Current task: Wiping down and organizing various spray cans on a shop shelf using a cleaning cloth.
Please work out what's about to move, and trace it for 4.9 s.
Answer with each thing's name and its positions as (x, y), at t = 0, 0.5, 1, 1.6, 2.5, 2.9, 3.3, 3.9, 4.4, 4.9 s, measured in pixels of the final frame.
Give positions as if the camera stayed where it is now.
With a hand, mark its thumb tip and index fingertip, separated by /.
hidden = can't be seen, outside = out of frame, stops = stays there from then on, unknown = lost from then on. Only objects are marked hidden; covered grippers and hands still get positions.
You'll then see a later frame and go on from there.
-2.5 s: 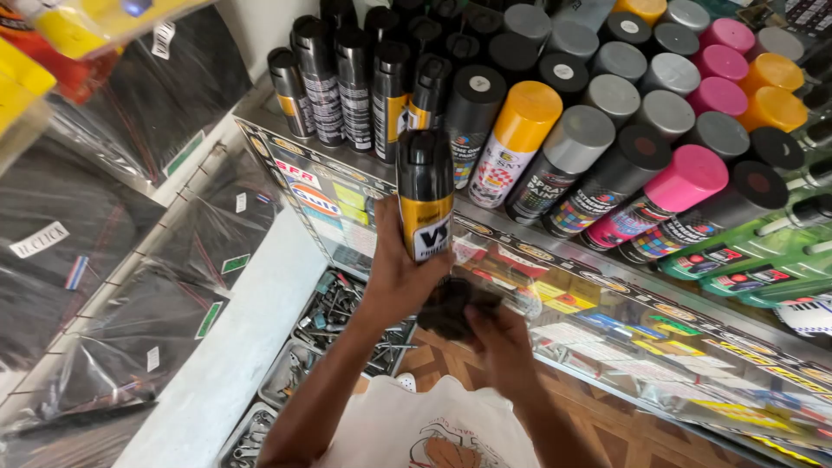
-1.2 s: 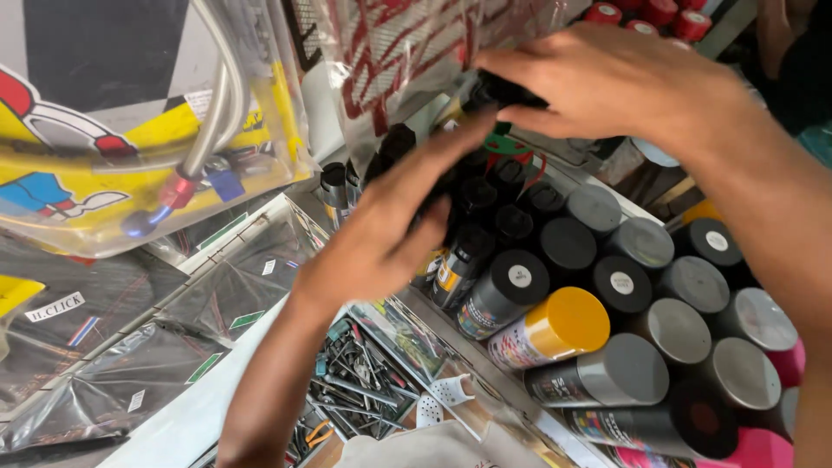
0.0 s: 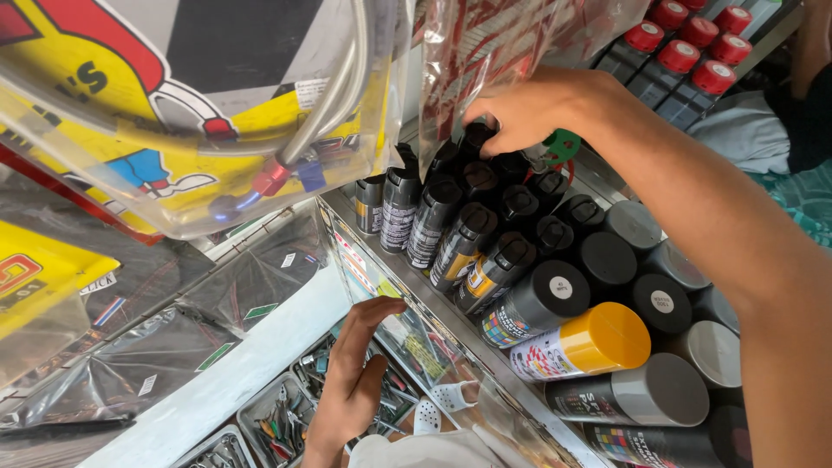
black and yellow VS1 spray can: (433, 221) (433, 221) (425, 221) (379, 302) outside outside outside outside outside outside
left hand: (378, 384)/(408, 313) (386, 371)/(407, 318) outside/(381, 467) (371, 360)/(344, 293) outside outside outside outside outside outside
right hand: (494, 154)/(475, 116) (474, 141)/(485, 121) (439, 212)/(461, 178) (397, 311)/(394, 260) outside outside outside outside outside outside

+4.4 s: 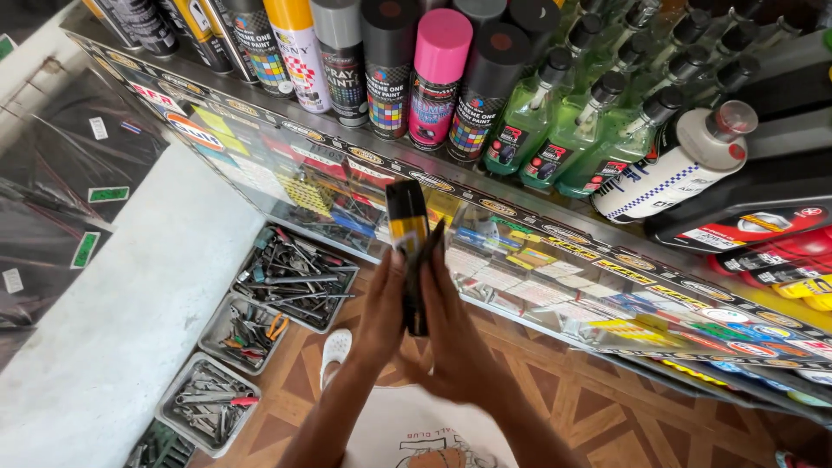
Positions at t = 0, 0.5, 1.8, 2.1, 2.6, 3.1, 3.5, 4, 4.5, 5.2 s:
black and yellow VS1 spray can: (411, 256) (383, 233) (386, 257) (374, 242) (384, 246) (397, 262) (393, 269) (357, 240) (369, 235) (418, 278)
dark cleaning cloth: (426, 257) (393, 236) (399, 260) (382, 245) (394, 228) (400, 236) (396, 265) (407, 310) (444, 287) (427, 226)
left hand: (406, 247)/(413, 237) (373, 228)/(386, 219) (379, 269)/(391, 250) (359, 252)/(379, 229) (370, 249)/(387, 226) (388, 260)/(401, 237) (395, 276)/(396, 253) (387, 242)/(374, 241) (390, 223)/(382, 227) (429, 309)/(425, 269)
right hand: (391, 361)/(419, 269) (363, 323)/(396, 235) (351, 338)/(388, 263) (343, 332)/(367, 262) (351, 311)/(381, 231) (375, 285)/(406, 213) (372, 309)/(406, 238) (415, 316)/(411, 279) (420, 302)/(424, 304) (445, 251)/(448, 217)

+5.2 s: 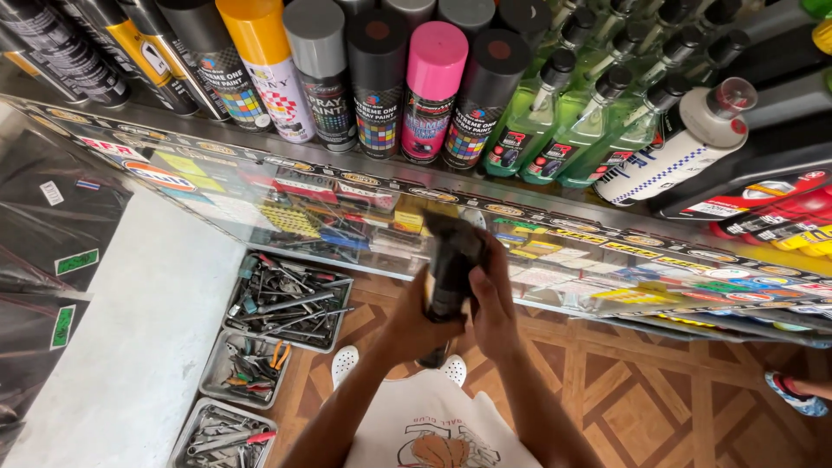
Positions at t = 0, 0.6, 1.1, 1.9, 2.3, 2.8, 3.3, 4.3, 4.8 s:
black and yellow VS1 spray can: (442, 294) (421, 313) (427, 315) (413, 313) (404, 286) (425, 300) (287, 255) (22, 54) (26, 7)
dark cleaning cloth: (454, 246) (433, 248) (451, 270) (433, 260) (404, 265) (443, 269) (299, 235) (111, 38) outside
left hand: (463, 326)/(450, 284) (451, 338)/(440, 299) (452, 338)/(442, 308) (428, 334)/(429, 304) (420, 310)/(418, 265) (456, 345)/(421, 297) (319, 282)/(274, 245) (105, 103)/(30, 56) (87, 61)/(16, 22)
right hand: (479, 270)/(473, 232) (406, 340)/(414, 268) (448, 304)/(447, 259) (423, 285)/(432, 240) (432, 311)/(415, 268) (437, 333)/(427, 270) (259, 302)/(280, 226) (24, 6)/outside outside

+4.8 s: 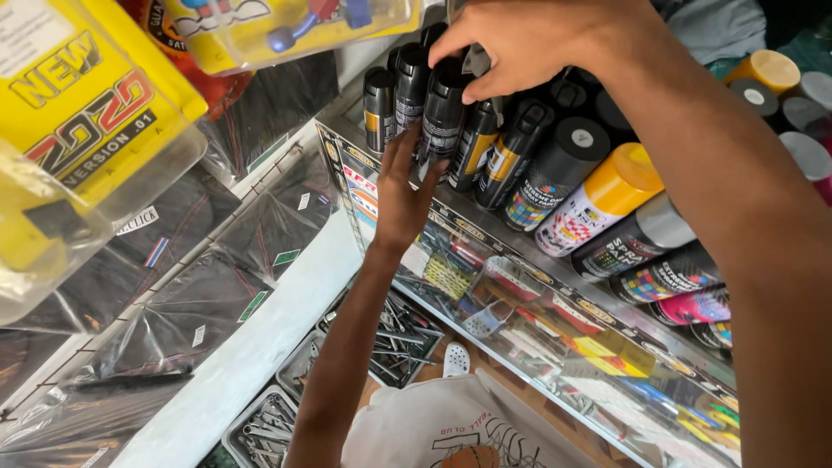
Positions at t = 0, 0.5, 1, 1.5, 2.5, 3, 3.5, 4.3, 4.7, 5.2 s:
black and yellow VS1 spray can: hidden hidden hidden (484, 50) (544, 178) (594, 283) (516, 396) outside outside outside
dark cleaning cloth: (476, 60) (466, 64) (491, 30) hidden hidden hidden (661, 426) outside outside outside
left hand: (446, 165)/(417, 123) (442, 162)/(423, 124) (444, 158)/(426, 128) (444, 158)/(425, 131) (440, 318)/(420, 309) (558, 339)/(585, 295) (500, 409)/(520, 393) outside outside outside
right hand: (476, 95)/(441, 64) (483, 91)/(446, 60) (494, 57)/(469, 37) (522, 76)/(483, 49) unknown

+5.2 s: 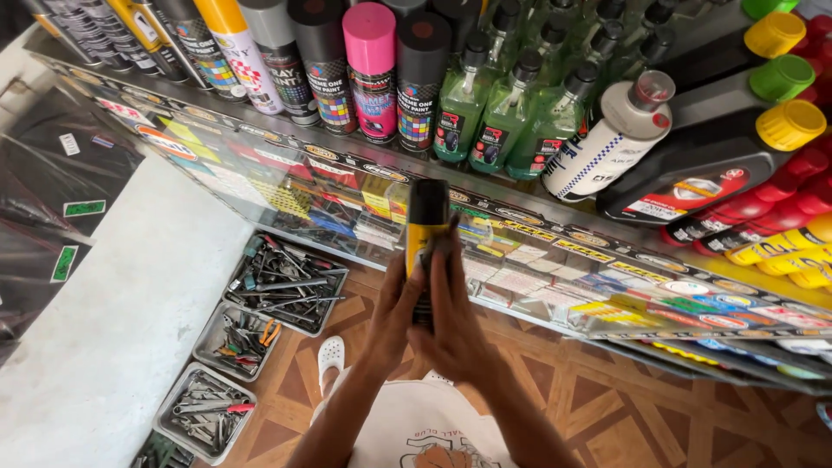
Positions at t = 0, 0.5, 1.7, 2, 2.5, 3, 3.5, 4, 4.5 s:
black and yellow VS1 spray can: (426, 255) (359, 234) (322, 241) (310, 238) (307, 244) (316, 242) (333, 252) (333, 237) (348, 253)
dark cleaning cloth: (443, 252) (372, 239) (330, 197) (308, 287) (308, 291) (328, 261) (326, 215) (321, 208) (338, 206)
left hand: (417, 275)/(430, 255) (347, 249)/(358, 226) (309, 238)/(337, 227) (309, 240)/(319, 227) (298, 249)/(318, 245) (309, 244)/(330, 231) (325, 250)/(347, 231) (312, 233)/(344, 219) (346, 253)/(365, 241)
right hand: (415, 326)/(435, 256) (342, 309)/(364, 242) (304, 276)/(329, 201) (281, 360)/(307, 280) (285, 359)/(306, 288) (297, 332)/(321, 262) (294, 307)/(338, 223) (303, 301)/(337, 219) (319, 270)/(345, 200)

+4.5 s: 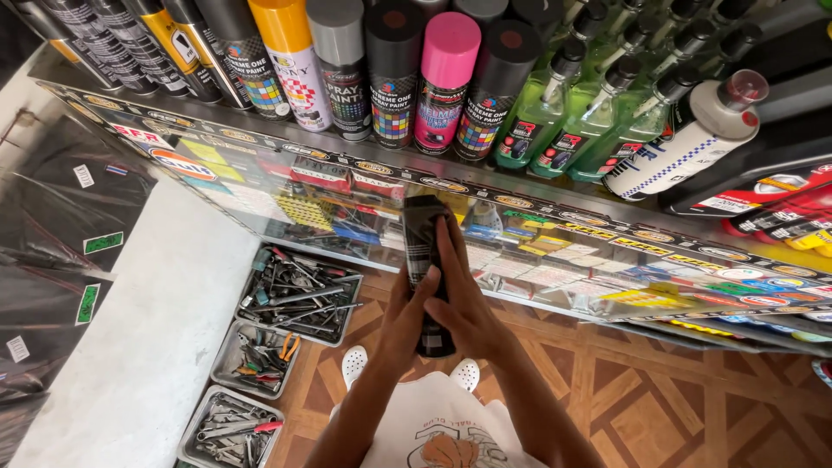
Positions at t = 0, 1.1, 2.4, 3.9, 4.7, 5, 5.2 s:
black and yellow VS1 spray can: (426, 274) (381, 243) (441, 279) (421, 306) (388, 313) (341, 301) (313, 287)
dark cleaning cloth: (435, 231) (459, 281) (472, 240) (436, 252) (401, 255) (354, 266) (328, 246)
left hand: (431, 276)/(437, 258) (378, 226)/(391, 229) (471, 296)/(448, 268) (439, 331)/(422, 293) (401, 342)/(406, 314) (351, 327)/(358, 291) (328, 316)/(328, 272)
right hand: (428, 301)/(437, 224) (450, 304)/(465, 274) (481, 265)/(483, 235) (423, 284)/(442, 237) (380, 276)/(405, 232) (334, 292)/(359, 248) (313, 287)/(336, 236)

